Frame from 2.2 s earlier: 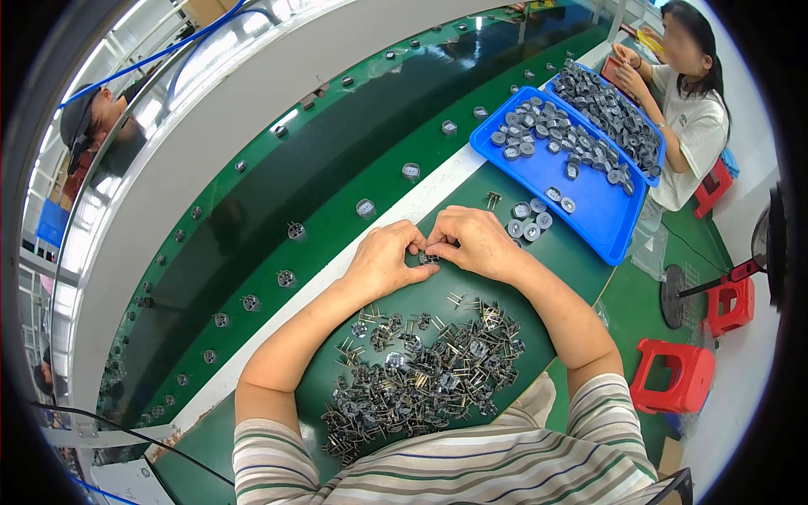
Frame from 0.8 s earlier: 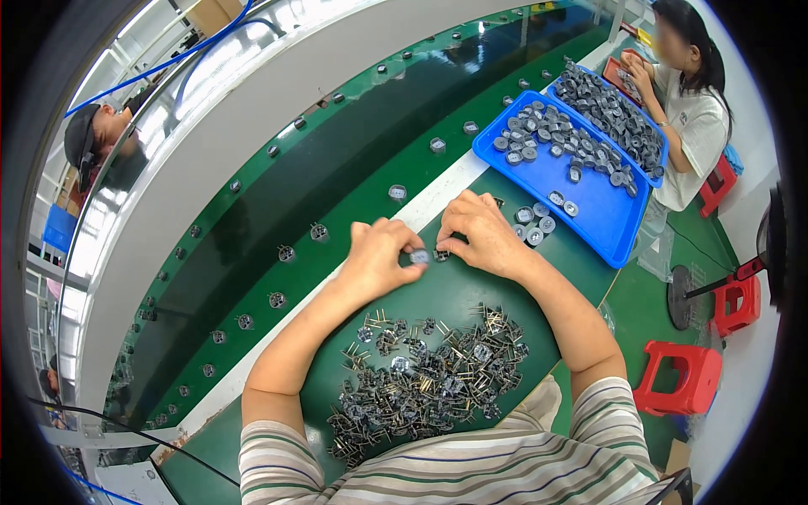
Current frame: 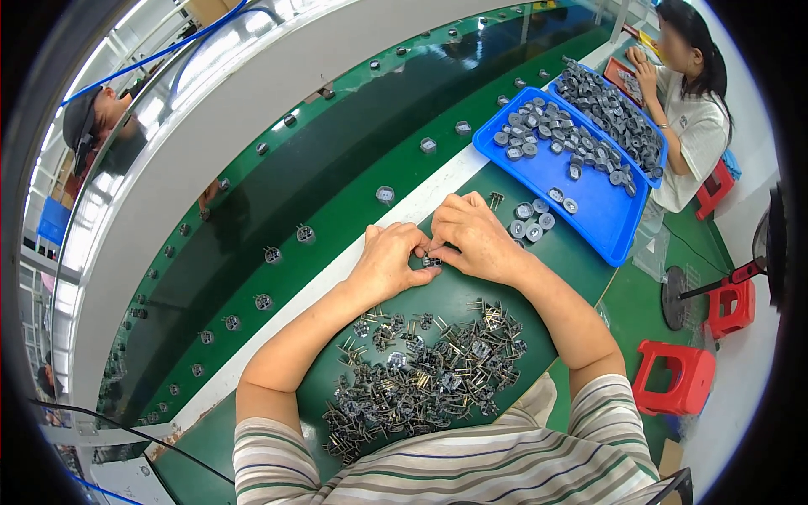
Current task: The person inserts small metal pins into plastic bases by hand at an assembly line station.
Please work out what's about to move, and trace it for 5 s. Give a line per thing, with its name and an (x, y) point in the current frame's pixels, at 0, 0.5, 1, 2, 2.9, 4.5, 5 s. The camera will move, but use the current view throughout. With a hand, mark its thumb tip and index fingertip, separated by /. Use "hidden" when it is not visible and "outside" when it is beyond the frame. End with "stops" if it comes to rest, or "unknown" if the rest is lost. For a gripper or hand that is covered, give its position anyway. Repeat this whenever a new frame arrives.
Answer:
grey plastic base: (429, 261) (346, 213) (331, 225) (282, 266) stops
grey plastic base: (385, 194) (385, 194) (372, 207) (427, 246) (353, 208) (294, 261) (294, 261)
grey plastic base: (428, 146) (428, 146) (428, 146) (428, 146) (428, 146) (436, 241) (383, 199)
metal pin insert: (431, 259) (346, 212) (327, 226) (285, 260) stops
metal pin insert: hidden (483, 307) (441, 255) (441, 243) (352, 206) (328, 234) (328, 234)
metal pin insert: (495, 201) (495, 201) (495, 201) (495, 201) (463, 217) (436, 239) (382, 198)
left hand: (434, 274)/(423, 252) (353, 222)/(342, 209) (376, 216)/(374, 198) (431, 262)/(421, 239) (364, 217)/(350, 203) (440, 257)/(432, 237) (387, 210)/(377, 200)
right hand: (435, 256)/(440, 249) (493, 323)/(466, 302) (438, 247)/(439, 244) (442, 241)/(444, 234) (466, 210)/(466, 204) (441, 236)/(448, 229) (444, 270)/(439, 257)

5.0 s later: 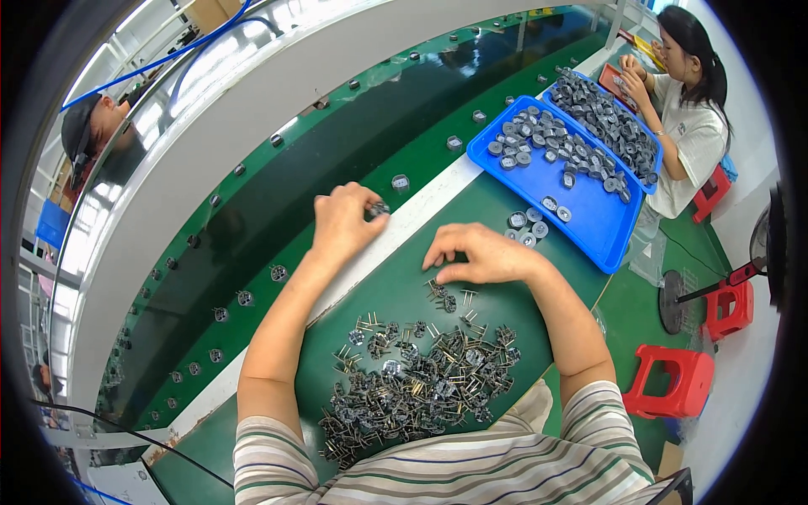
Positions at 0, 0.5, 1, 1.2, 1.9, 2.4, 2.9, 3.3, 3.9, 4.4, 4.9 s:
grey plastic base: (377, 210) (344, 230) (296, 261) stops
grey plastic base: (400, 183) (412, 206) (428, 235) (428, 236) (435, 244) (436, 244) (373, 207) (366, 214) (348, 230) stops
bunch of grey plastic bases: (526, 227) (526, 227) (526, 227) (526, 227) (526, 227) (526, 227) (518, 240) (472, 230) (471, 210) stops
grey plastic base: hidden hidden hidden hidden hidden hidden hidden hidden (434, 243) (422, 263) (416, 257)
metal pin insert: (377, 208) (361, 212) (336, 219) (336, 219) (336, 219) (336, 219) hidden hidden hidden hidden hidden
metal pin insert: (433, 285) (432, 257) (442, 251) (452, 250) (435, 241) (436, 244) (374, 206) (366, 211) (350, 223) stops
left hand: (383, 219)/(374, 209) (380, 206)/(388, 188) (431, 249)/(428, 221) (430, 248)/(424, 225) (439, 258)/(427, 237) (440, 254)/(431, 237) (384, 213)/(375, 200) (408, 222)/(418, 191) (436, 255)/(449, 235) (430, 274)/(430, 255) (422, 252)/(415, 240)
right hand: (439, 279)/(434, 265) (437, 252)/(439, 249) (445, 251)/(449, 244) (458, 248)/(458, 240) (438, 236)/(438, 230) (442, 240)/(437, 233) (499, 257)/(504, 213) (475, 259)/(470, 227) (504, 283)/(503, 277) (458, 265)/(458, 253) (468, 254)/(468, 250)

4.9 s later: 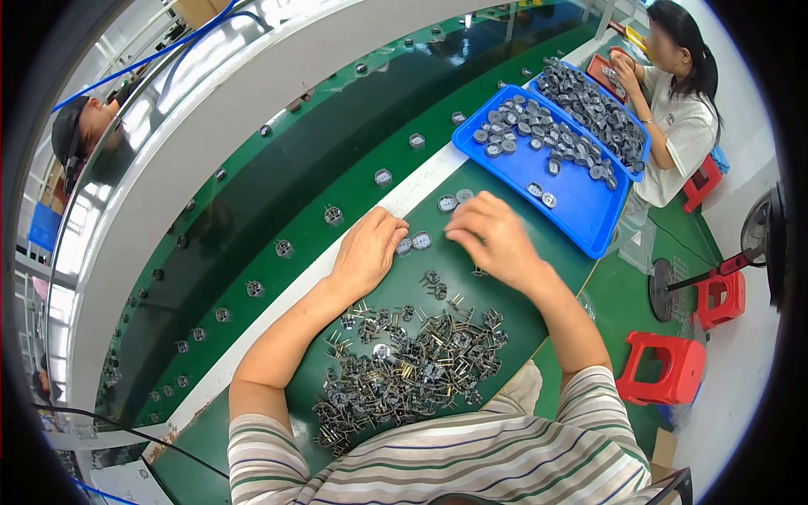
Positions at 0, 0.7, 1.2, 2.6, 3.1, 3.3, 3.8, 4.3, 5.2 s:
grey plastic base: (422, 241) (421, 246) (420, 250) (401, 247) (376, 227) (310, 209) hidden hidden (226, 261)
grey plastic base: (403, 245) (416, 243) (405, 251) (374, 251) (360, 256) (353, 259) stops
grey plastic base: (383, 178) (383, 178) (383, 178) (383, 178) (383, 178) (383, 178) (362, 200) (343, 222) (400, 246)
metal pin insert: (478, 271) (464, 280) (453, 293) (417, 245) (398, 228) (323, 210) hidden hidden (288, 238)
metal pin insert: hidden hidden hidden hidden hidden (436, 285) (432, 281) (431, 263) (397, 243)
left hand: (409, 239)/(402, 228) (421, 259)/(414, 232) (425, 266)/(415, 234) (432, 261)/(418, 240) (410, 244)/(402, 227) (338, 219)/(328, 211) (348, 234)/(347, 212) (343, 234)/(341, 210) (409, 259)/(390, 242)
right hand: (454, 241)/(454, 237) (464, 281)/(464, 273) (457, 289)/(458, 282) (430, 244)/(432, 237) (439, 269)/(439, 254) (432, 276)/(429, 266) (432, 285)/(428, 272) (437, 249)/(433, 242) (400, 238)/(402, 230)

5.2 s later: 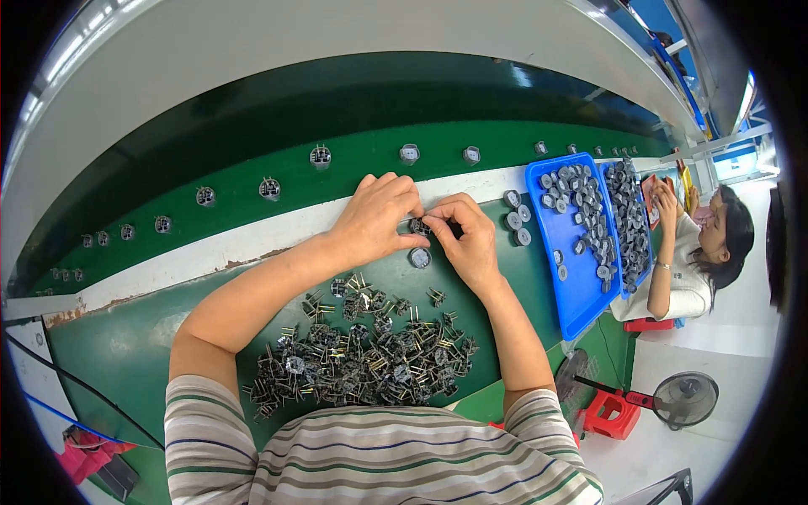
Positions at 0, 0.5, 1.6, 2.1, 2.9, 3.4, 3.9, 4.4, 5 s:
grey plastic base: (419, 258) (419, 258) (419, 258) (419, 258) (419, 258) (419, 258) (419, 258) (473, 249) (494, 223)
grey plastic base: (418, 226) (421, 218) (395, 233) (435, 246) (435, 246) (380, 164) (315, 148) (313, 152) (308, 161)
grey plastic base: (409, 154) (409, 154) (409, 154) (409, 154) (409, 154) (409, 154) (409, 154) (331, 172) (383, 225)
metal pin insert: (420, 225) (429, 218) (355, 158) (448, 241) (436, 243) (381, 162) (315, 147) (309, 150) (298, 154)
metal pin insert: hidden hidden hidden hidden hidden (431, 296) (472, 261) (466, 265) (462, 264)
left hand: (420, 245)/(413, 219) (417, 233)/(414, 208) (400, 251)/(395, 225) (432, 261)/(432, 236) (438, 261)/(435, 237) (389, 183)/(379, 162) (325, 158)/(322, 139) (338, 186)/(336, 164) (393, 228)/(394, 215)
right hand: (425, 221)/(433, 215) (436, 232)/(444, 221) (361, 148)/(362, 144) (452, 235)/(460, 231) (445, 244)/(450, 237) (432, 305)/(443, 292) (471, 274)/(482, 273) (469, 271)/(483, 264) (462, 270)/(473, 263)

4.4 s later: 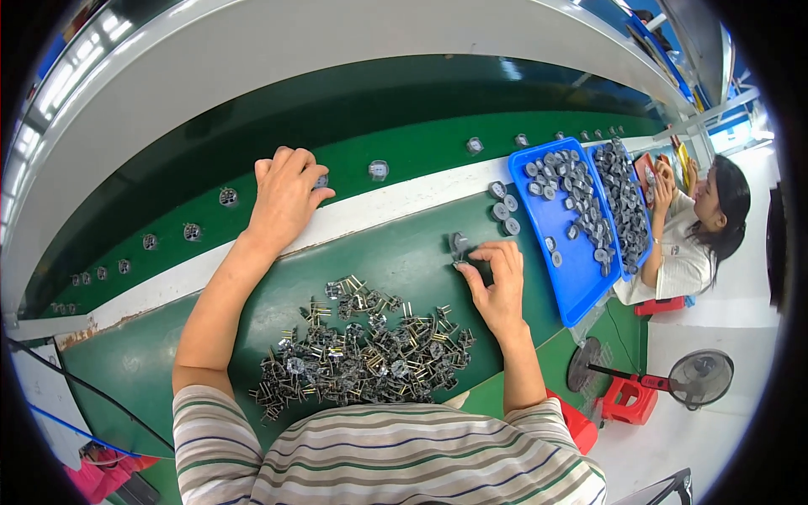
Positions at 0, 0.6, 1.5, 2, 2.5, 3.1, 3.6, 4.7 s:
grey plastic base: (457, 242) (481, 217) stops
grey plastic base: (321, 182) (374, 228) (402, 254) (405, 251) (406, 251) (383, 169) (364, 174) (364, 174)
grey plastic base: (377, 169) (377, 169) (377, 169) (377, 169) (377, 169) (342, 180) (320, 187) (376, 233)
metal pin insert: (458, 260) (458, 260) (465, 263) (422, 258) (407, 251) (383, 168) (364, 172) (364, 172)
metal pin insert: hidden hidden hidden hidden hidden (440, 313) (451, 268) (378, 231)
left hand: (328, 194)/(325, 173) (383, 230)/(383, 217) (474, 227)/(463, 204) (406, 271)/(404, 244) (410, 269)/(407, 244) (385, 181)/(381, 165) (325, 202)/(332, 180) (379, 245)/(373, 222)
right hand: (462, 266)/(475, 258) (455, 265)/(466, 258) (463, 259)/(473, 258) (424, 253)/(429, 245) (415, 250)/(419, 242) (443, 321)/(448, 309) (451, 276)/(460, 270) (408, 275)/(410, 259)

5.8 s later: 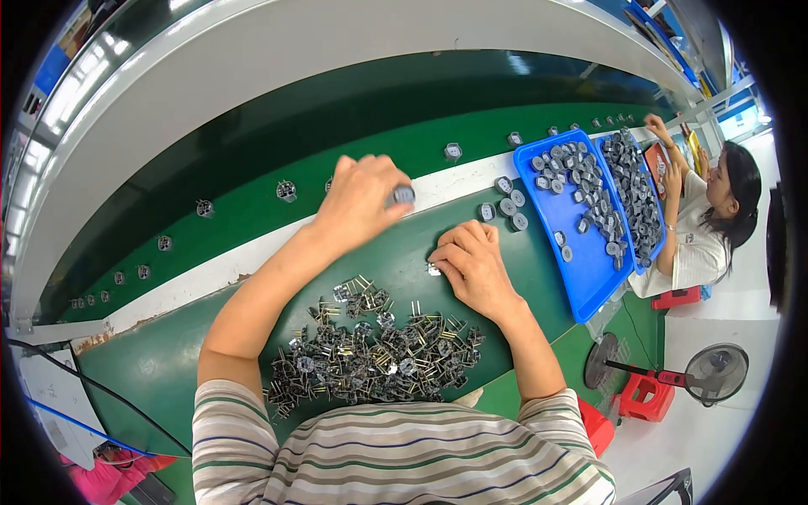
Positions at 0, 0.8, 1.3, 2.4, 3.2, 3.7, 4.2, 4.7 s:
grey plastic base: (403, 194) (386, 247) (363, 196) (321, 187) stops
grey plastic base: (452, 151) (452, 151) (452, 151) (423, 245) (407, 246) (404, 246) (411, 245) hidden
metal pin insert: (434, 268) (386, 246) (363, 195) (321, 186) stops
metal pin insert: hidden hidden hidden (456, 269) (423, 245) (415, 244) (417, 238) hidden
left hand: (401, 205)/(399, 187) (403, 262)/(399, 237) (373, 205)/(369, 186) (412, 260)/(427, 231) (416, 261)/(415, 235) (416, 261)/(412, 237) (414, 254)/(412, 231) (397, 169)/(400, 143)
right hand: (442, 263)/(433, 256) (409, 241)/(414, 233) (449, 256)/(452, 248) (452, 257)/(455, 254) (427, 250)/(432, 241) (421, 245)/(429, 237) (433, 251)/(439, 241) (459, 291)/(460, 278)

